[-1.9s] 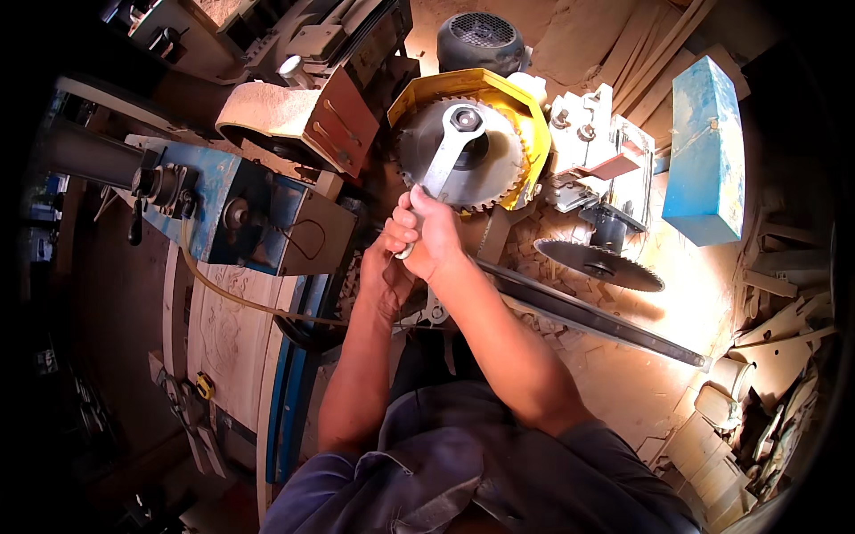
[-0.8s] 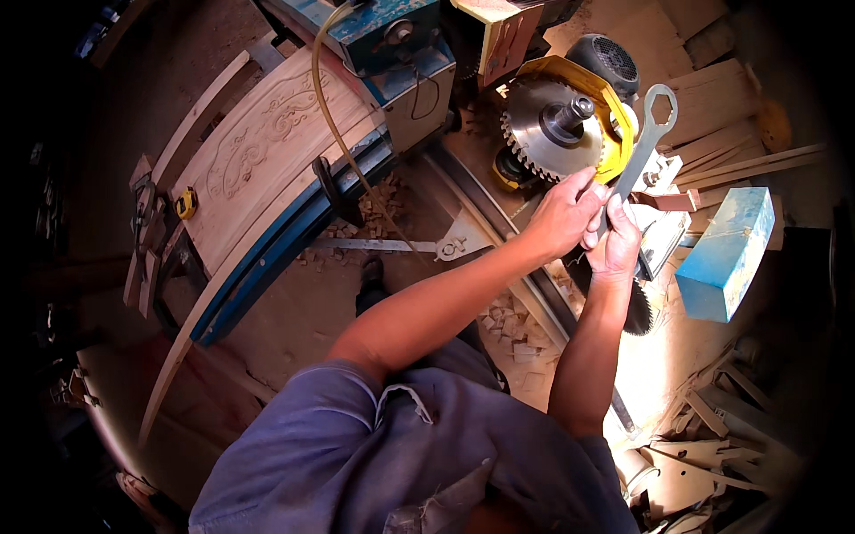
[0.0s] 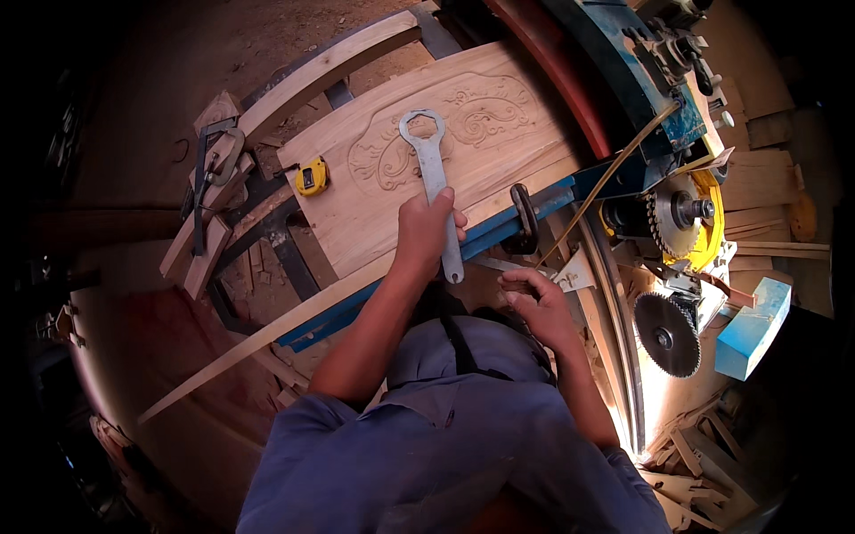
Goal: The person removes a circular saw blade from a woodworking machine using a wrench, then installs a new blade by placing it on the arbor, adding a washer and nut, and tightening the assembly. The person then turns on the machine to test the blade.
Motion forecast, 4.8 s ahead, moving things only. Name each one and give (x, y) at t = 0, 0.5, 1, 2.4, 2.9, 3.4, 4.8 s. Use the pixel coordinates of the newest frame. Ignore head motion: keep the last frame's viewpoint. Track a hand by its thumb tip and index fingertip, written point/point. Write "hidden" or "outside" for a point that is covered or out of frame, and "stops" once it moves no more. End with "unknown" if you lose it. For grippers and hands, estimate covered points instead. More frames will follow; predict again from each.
large flat steel ring wrench: (434, 183) (399, 157) (400, 176) stops
left hand: (449, 188)/(453, 203) (427, 184)/(412, 162) (482, 172)/(476, 155) (495, 175)/(487, 159) stops
right hand: (509, 297)/(504, 278) (637, 264)/(636, 252) (694, 200)/(699, 195) (694, 204)/(695, 194) (694, 202)/(701, 194) (697, 203)/(703, 192) (701, 207)/(704, 192)

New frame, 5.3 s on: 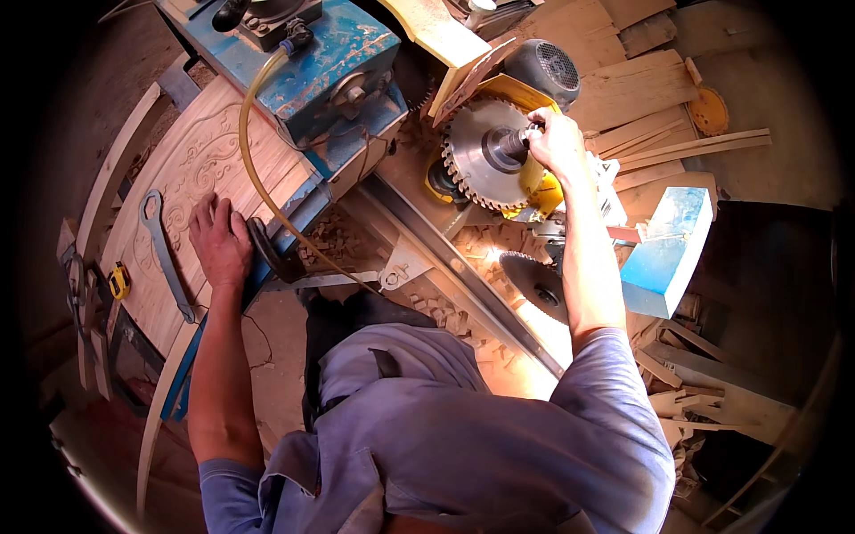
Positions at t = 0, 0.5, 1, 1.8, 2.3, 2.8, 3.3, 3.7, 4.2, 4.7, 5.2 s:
dark hex arbor nut: (532, 135) (330, 271) (241, 209) stops
cylindrical steel spacer sleeve: (514, 144) (514, 144) (514, 144) (514, 144) (509, 143) (552, 124) (346, 286) (196, 275) (205, 250) stops
left hand: (233, 218)/(225, 203) (232, 220)/(225, 207) (213, 219)/(204, 207) (221, 216)/(216, 206) (219, 221)/(216, 209) (219, 223)/(215, 210) (227, 219)/(221, 207) (184, 285)/(177, 271) (189, 333)/(184, 320) (378, 279)/(375, 240) (492, 175)/(486, 118)
right hand: (533, 129)/(533, 115) (332, 280)/(317, 257) (250, 215)/(231, 194) (525, 173)/(539, 164) (505, 150)/(526, 130) (564, 125)/(552, 119) (390, 264)/(362, 243) (217, 250)/(214, 237) (223, 244)/(237, 217) (424, 298)/(424, 283) (501, 219)/(508, 206)

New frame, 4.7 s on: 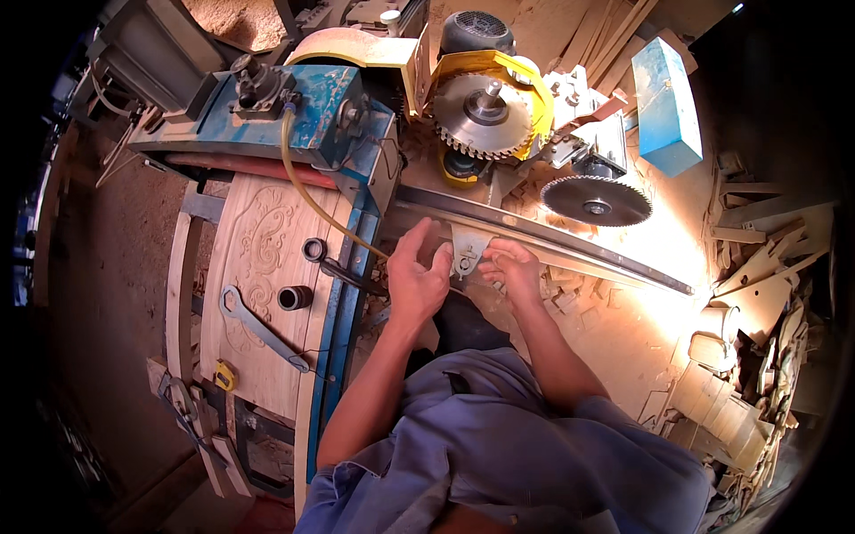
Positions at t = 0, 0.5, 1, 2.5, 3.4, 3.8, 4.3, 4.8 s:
left hand: (446, 248)/(427, 219) (490, 132)/(457, 93) (445, 144)/(408, 148) (495, 130)/(460, 97) (495, 133)/(463, 92) (495, 134)/(460, 87) (491, 124)/(462, 89) (496, 128)/(464, 89)
right hand: (495, 253)/(488, 243) (517, 159)/(516, 147) (500, 91)/(501, 84) (507, 92)/(500, 84) (509, 104)/(505, 92) (508, 96)/(506, 80) (491, 85)/(489, 76) (497, 81)/(495, 76)

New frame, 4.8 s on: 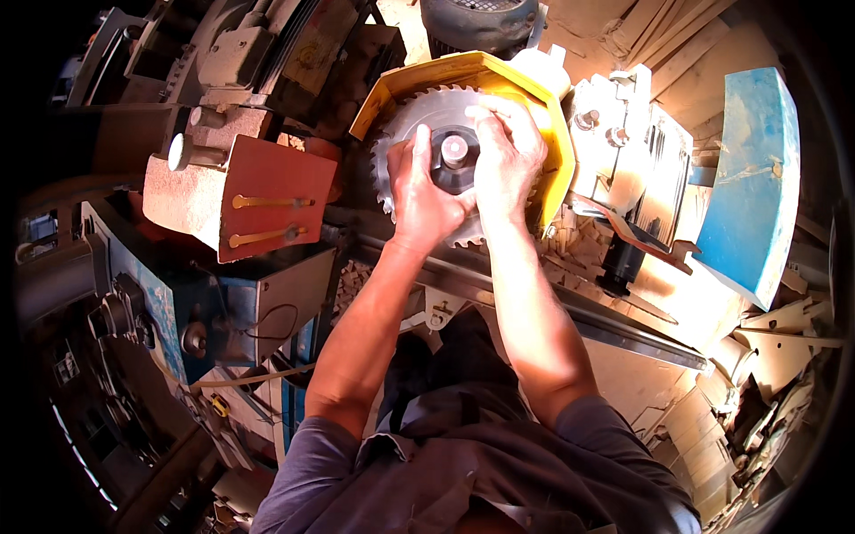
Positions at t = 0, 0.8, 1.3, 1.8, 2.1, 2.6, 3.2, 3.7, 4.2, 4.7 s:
dark round steel flange washer: (454, 160) (459, 160) (457, 157) (463, 138) (444, 271) (270, 424) (259, 416) (254, 424) stops
left hand: (480, 186)/(428, 126) (483, 189)/(436, 126) (485, 187)/(431, 120) (497, 180)/(441, 93) (483, 298)/(437, 244) (302, 420)/(247, 422) (277, 414)/(248, 415) (285, 445)/(264, 444) (447, 263)/(412, 213) (482, 188)/(435, 114)
right hand: (481, 117)/(480, 105) (492, 172)/(504, 132) (489, 187)/(505, 148) (528, 160)/(518, 137) (526, 222)/(478, 199) (433, 377)/(429, 353) (356, 402)/(352, 384) (374, 391)/(369, 371) (460, 367)/(457, 348) (497, 354)/(495, 336)

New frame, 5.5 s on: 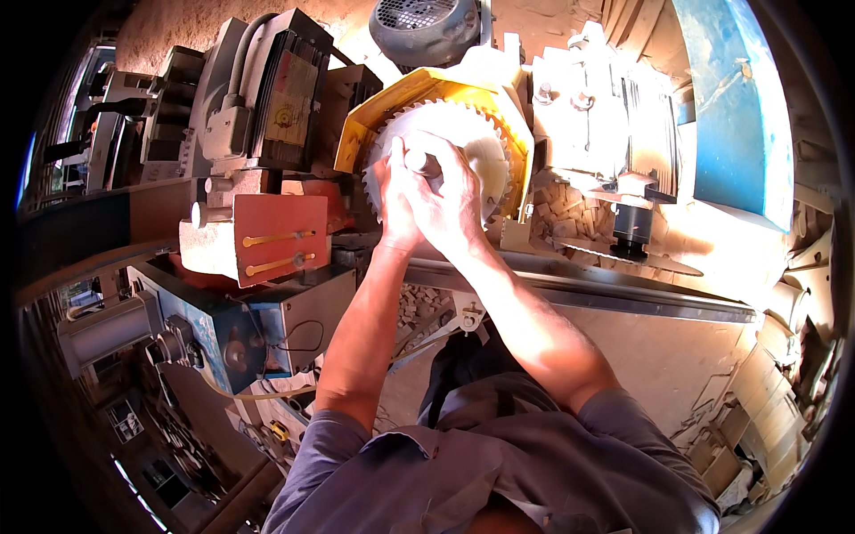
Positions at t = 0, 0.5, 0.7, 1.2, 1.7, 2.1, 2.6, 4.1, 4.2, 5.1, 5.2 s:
round steel flange washer: (427, 168) (421, 176) (432, 169) (434, 159) (432, 152) (422, 132) (386, 404) (310, 444) stops
left hand: (450, 183)/(410, 142) (458, 189)/(398, 140) (461, 193)/(392, 138) (458, 189)/(402, 118) (460, 175)/(387, 115) (467, 163)/(402, 102) (420, 404)/(362, 395) (406, 239)/(387, 234) (405, 238)/(388, 234) (411, 225)/(397, 224) (411, 225)/(395, 225)
right hand: (426, 172)/(427, 150) (417, 134)/(417, 126) (464, 155)/(467, 145) (463, 160)/(452, 132) (464, 146)/(454, 113) (491, 124)/(456, 104) (466, 344)/(462, 325) (481, 112)/(483, 92) (482, 110)/(483, 90) (475, 113)/(478, 87) (472, 113)/(472, 85)

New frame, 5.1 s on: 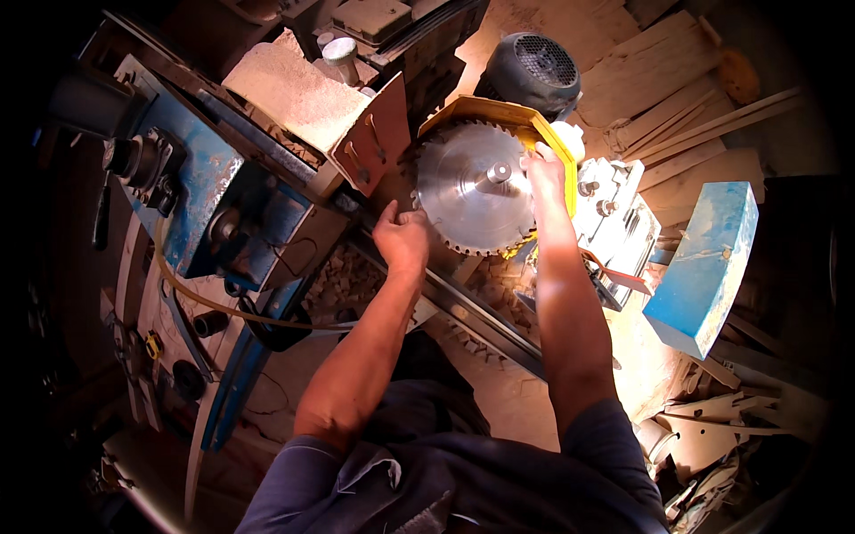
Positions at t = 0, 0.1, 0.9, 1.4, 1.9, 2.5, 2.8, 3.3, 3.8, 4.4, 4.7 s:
silver circular saw blade: (480, 187) (479, 187) (483, 186) (484, 183) (486, 182) (493, 171) (496, 209) (392, 320) (363, 342) (317, 366) (287, 372)
thin red and white printed shim: hidden hidden hidden hidden hidden hidden hidden (479, 185) (485, 182) (483, 181) (499, 165)
left hand: (418, 215)/(396, 206) (416, 215)/(393, 206) (429, 207)/(433, 195) (433, 202)/(432, 181) (433, 198)/(434, 176) (438, 192)/(443, 169) (427, 228)/(433, 204) (336, 338)/(338, 316) (307, 367)/(308, 346) (268, 405)/(264, 381) (246, 418)/(240, 390)
right hand: (525, 164)/(536, 147) (522, 162)/(532, 143) (536, 156)/(544, 135) (545, 154)/(547, 134) (550, 154)/(550, 132) (565, 139)/(565, 113) (586, 196)/(596, 165) (500, 223)/(513, 200) (485, 196)/(504, 177) (500, 187)/(498, 183) (509, 181)/(513, 164)

